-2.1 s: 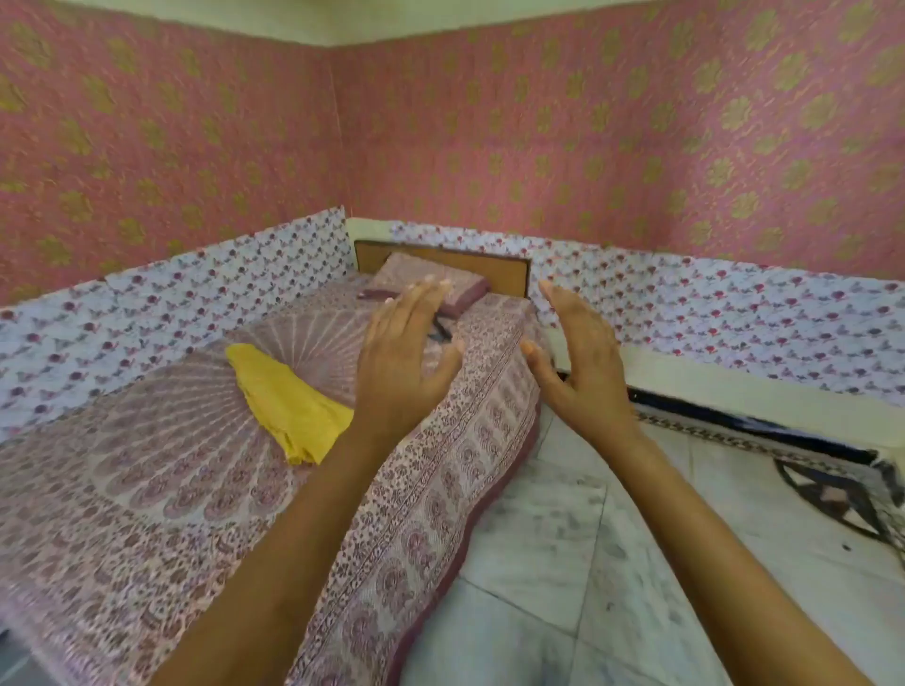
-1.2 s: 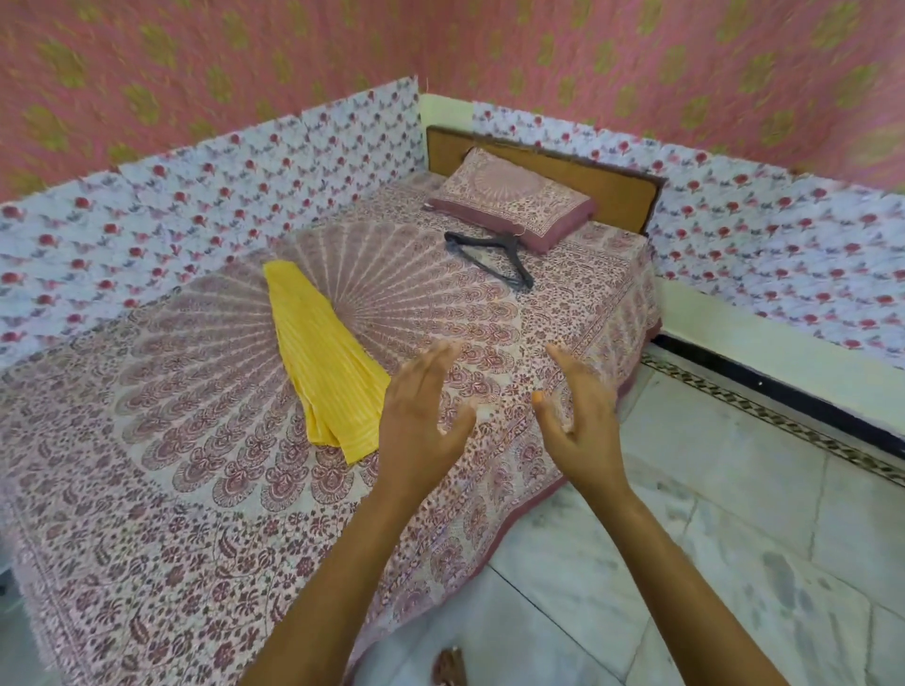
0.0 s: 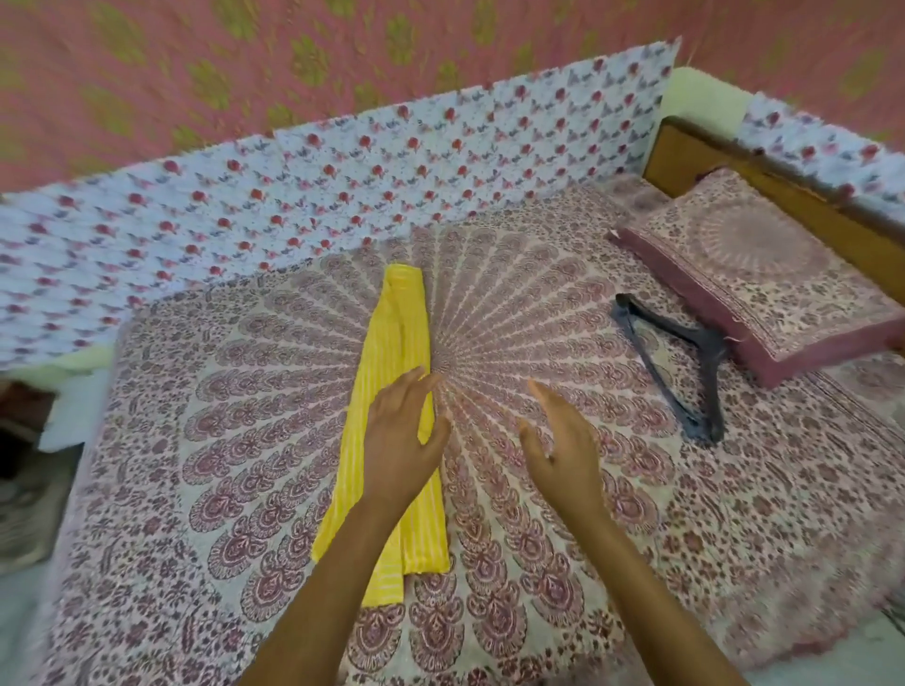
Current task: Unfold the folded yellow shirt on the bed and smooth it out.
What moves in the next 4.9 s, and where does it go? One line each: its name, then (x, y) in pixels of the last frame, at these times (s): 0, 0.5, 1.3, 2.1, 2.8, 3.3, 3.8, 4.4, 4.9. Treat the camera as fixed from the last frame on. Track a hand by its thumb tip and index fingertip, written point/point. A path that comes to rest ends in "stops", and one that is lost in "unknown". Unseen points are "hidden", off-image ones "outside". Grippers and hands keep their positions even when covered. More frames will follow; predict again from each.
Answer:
yellow striped shirt: (392, 417) (392, 417) (397, 389) (408, 377) (415, 375) (414, 369) (393, 307) (393, 290) (369, 312)
left hand: (443, 413)/(436, 379) (387, 322)/(384, 313) (378, 324)/(377, 318) (371, 301)/(372, 298) (402, 305)/(389, 295) (403, 292)/(398, 289) (347, 221)/(335, 235) outside outside/(160, 30)
right hand: (519, 419)/(526, 380) (435, 316)/(436, 293) (408, 317)/(406, 309) (459, 297)/(458, 299) (468, 304)/(470, 307) (464, 282)/(463, 290) (451, 183)/(448, 193) outside outside/(498, 1)

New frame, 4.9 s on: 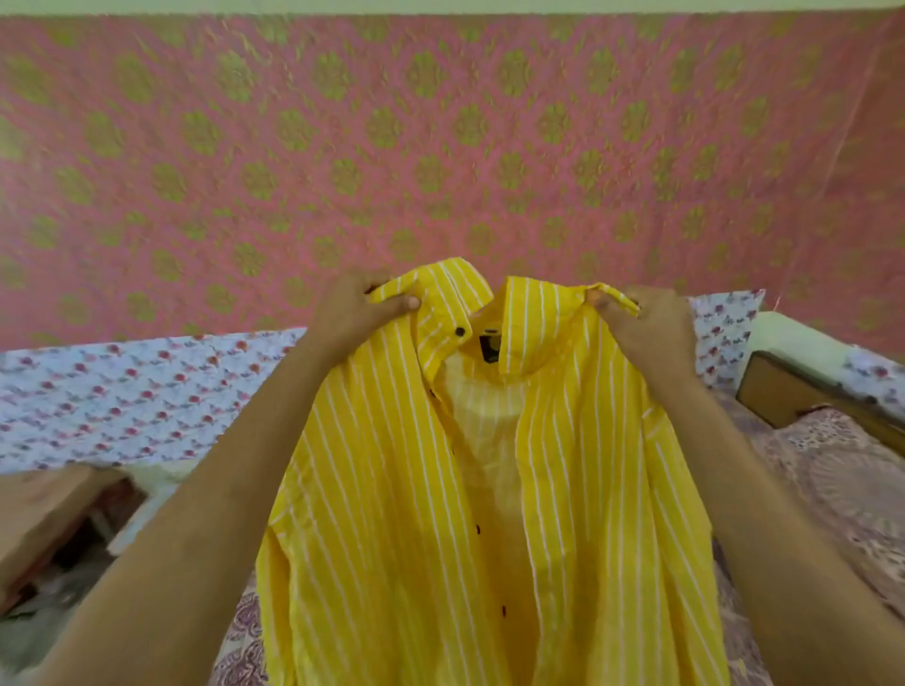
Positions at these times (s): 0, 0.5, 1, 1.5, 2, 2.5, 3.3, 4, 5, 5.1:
yellow striped shirt: (491, 537) (507, 553) (512, 557) (509, 582) (510, 590) (508, 595) (491, 611) (489, 620) (495, 614) (497, 616)
left hand: (423, 299)/(403, 309) (466, 409)/(445, 410) (468, 441)/(472, 433) (485, 564)/(482, 559) outside/(451, 650) outside outside outside outside outside
right hand: (593, 289)/(632, 328) (564, 415)/(566, 432) (552, 452)/(564, 437) (519, 582)/(526, 569) outside outside outside outside outside outside

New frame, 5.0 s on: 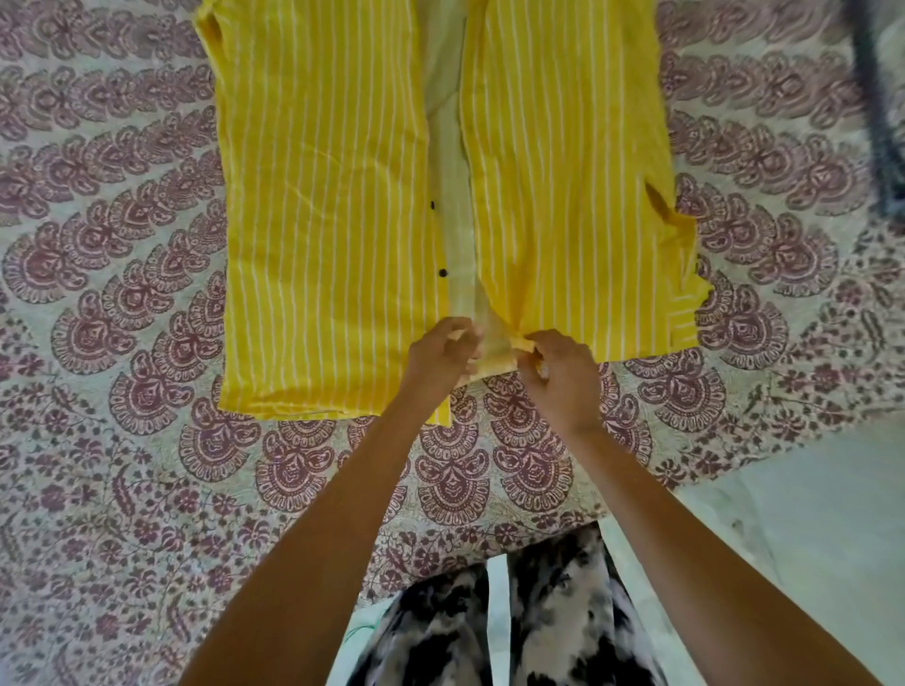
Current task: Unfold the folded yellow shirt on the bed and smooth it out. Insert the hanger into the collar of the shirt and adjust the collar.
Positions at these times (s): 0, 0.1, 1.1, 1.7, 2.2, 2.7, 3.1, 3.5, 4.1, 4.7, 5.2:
yellow striped shirt: (450, 141) (456, 144) (457, 154) (456, 154) (460, 157) (462, 164) (459, 181) (453, 157) (456, 125) (443, 132) (449, 132)
left hand: (483, 332)/(478, 331) (494, 325)/(489, 326) (410, 336)/(413, 340) (448, 371)/(424, 380) (444, 373)/(426, 382) (460, 403)/(434, 407) (454, 268)/(450, 269) (470, 114)/(446, 100) (451, 77)/(431, 61) (447, 16)/(429, 24) (445, 28)/(430, 34)
right hand: (520, 349)/(522, 344) (500, 357)/(499, 350) (659, 357)/(665, 331) (627, 371)/(667, 340) (640, 364)/(646, 326) (653, 390)/(662, 373) (642, 280)/(648, 264) (664, 154)/(680, 132) (757, 59)/(786, 32) outside (663, 67)/(673, 81)

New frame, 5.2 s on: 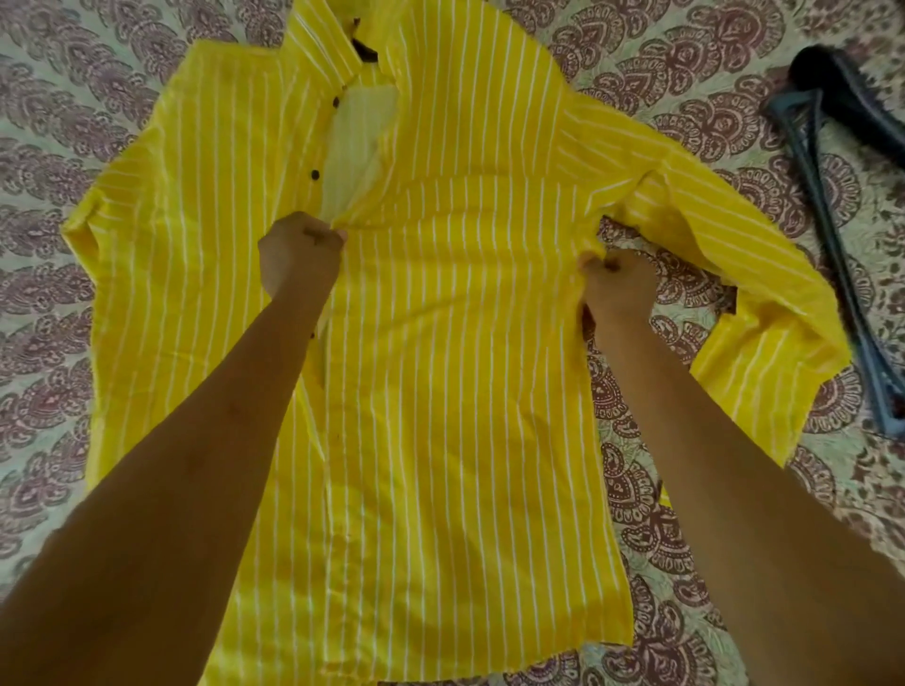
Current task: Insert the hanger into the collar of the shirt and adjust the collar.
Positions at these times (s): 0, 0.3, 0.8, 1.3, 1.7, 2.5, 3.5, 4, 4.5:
yellow striped shirt: (346, 332) (359, 346) (367, 311) (375, 300) (372, 290) (398, 278) (362, 288) (350, 314) (363, 321)
left hand: (336, 225)/(323, 226) (339, 229)/(334, 234) (377, 99)/(382, 100) (331, 37)/(338, 6) (298, 51)/(335, 33) (204, 5)/(201, 11) (294, 264)/(310, 255) (277, 381)/(278, 317) (270, 411)/(268, 343)
right hand: (587, 254)/(597, 279) (607, 235)/(651, 235) (490, 103)/(504, 57) (540, 2)/outside (449, 53)/(443, 28) outside/(323, 10) (356, 244)/(361, 241) (332, 298)/(312, 298) (357, 302)/(351, 323)

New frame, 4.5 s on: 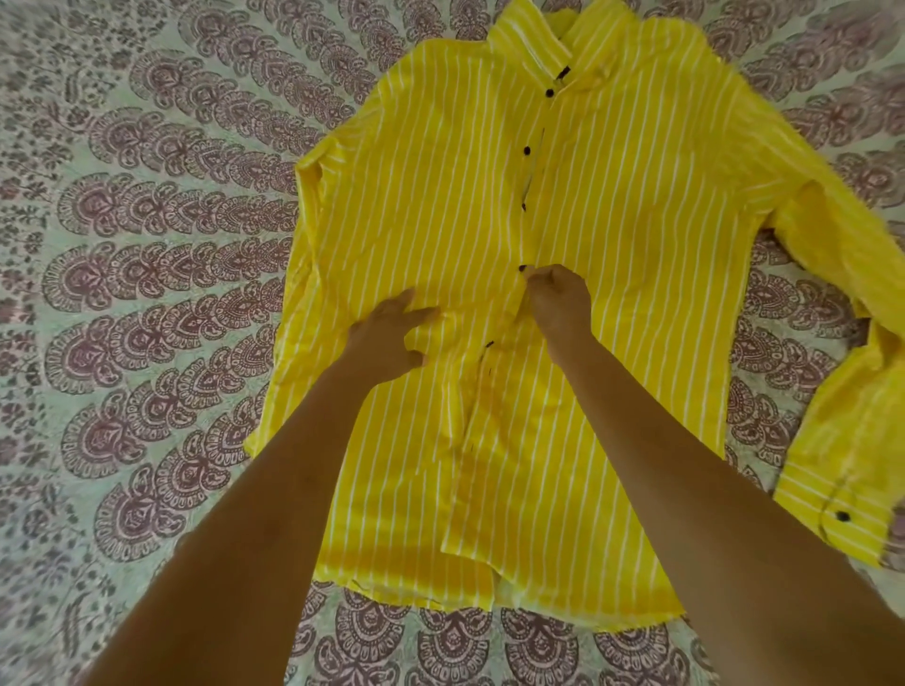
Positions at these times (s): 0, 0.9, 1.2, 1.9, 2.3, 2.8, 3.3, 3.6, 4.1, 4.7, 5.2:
yellow striped shirt: (516, 297) (516, 302) (505, 324) (499, 339) (503, 335) (491, 356) (596, 279) (719, 296) (649, 293) (732, 302) (717, 307)
left hand: (423, 357)/(432, 299) (384, 404)/(390, 355) (452, 547)/(444, 506) (472, 598)/(458, 625) (447, 594)/(417, 581) (563, 512)/(553, 516) (855, 431)/(830, 439) outside/(898, 408) (892, 421)/(864, 412) outside (898, 347)/(879, 291)
right hand: (528, 276)/(523, 291) (454, 428)/(492, 431) (475, 443)/(506, 461) (498, 591)/(508, 529) (504, 577)/(507, 524) (710, 566)/(713, 529) (851, 504)/(879, 512) outside outside outside outside

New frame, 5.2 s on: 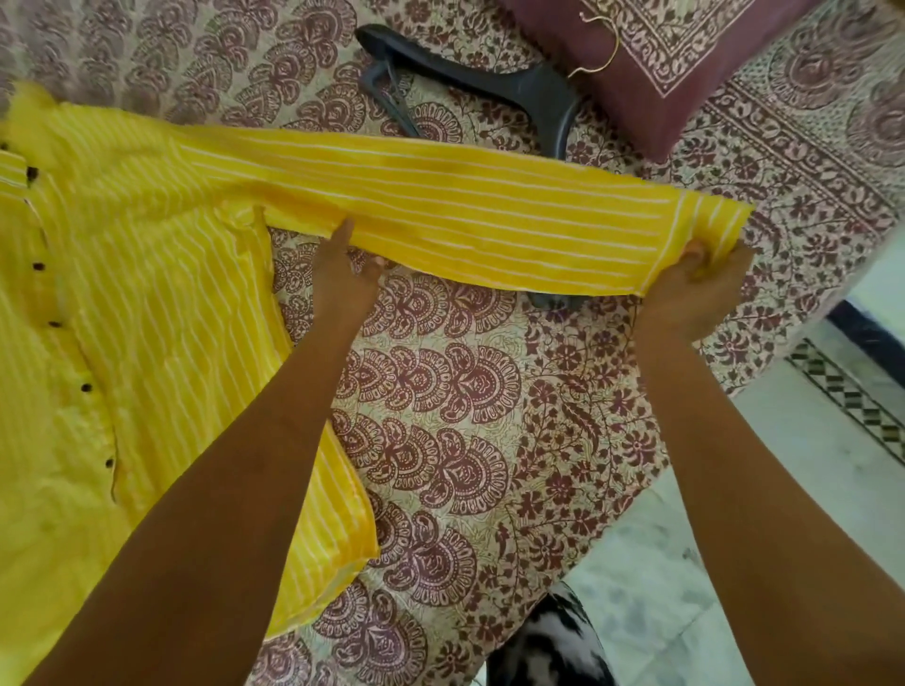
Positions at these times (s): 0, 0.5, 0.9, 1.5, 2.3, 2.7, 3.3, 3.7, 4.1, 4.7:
yellow striped shirt: (120, 354) (107, 358) (108, 372) (121, 385) (114, 375) (125, 362) (148, 318) (139, 334) (173, 400) (173, 400)
left hand: (378, 253)/(346, 216) (314, 232)/(319, 208) (288, 256)/(289, 219) (253, 251)/(265, 227) (249, 235)/(243, 181) (272, 253)/(276, 200) (375, 248)/(379, 192) (391, 253)/(393, 204) (338, 379)/(333, 341) outside
right hand: (710, 242)/(730, 239) (554, 235)/(572, 198) (324, 167)/(327, 136) (253, 29)/(263, 23) (411, 241)/(394, 217) (434, 219)/(430, 198) (643, 194)/(638, 211) (660, 225)/(689, 219) (513, 361)/(538, 322) outside

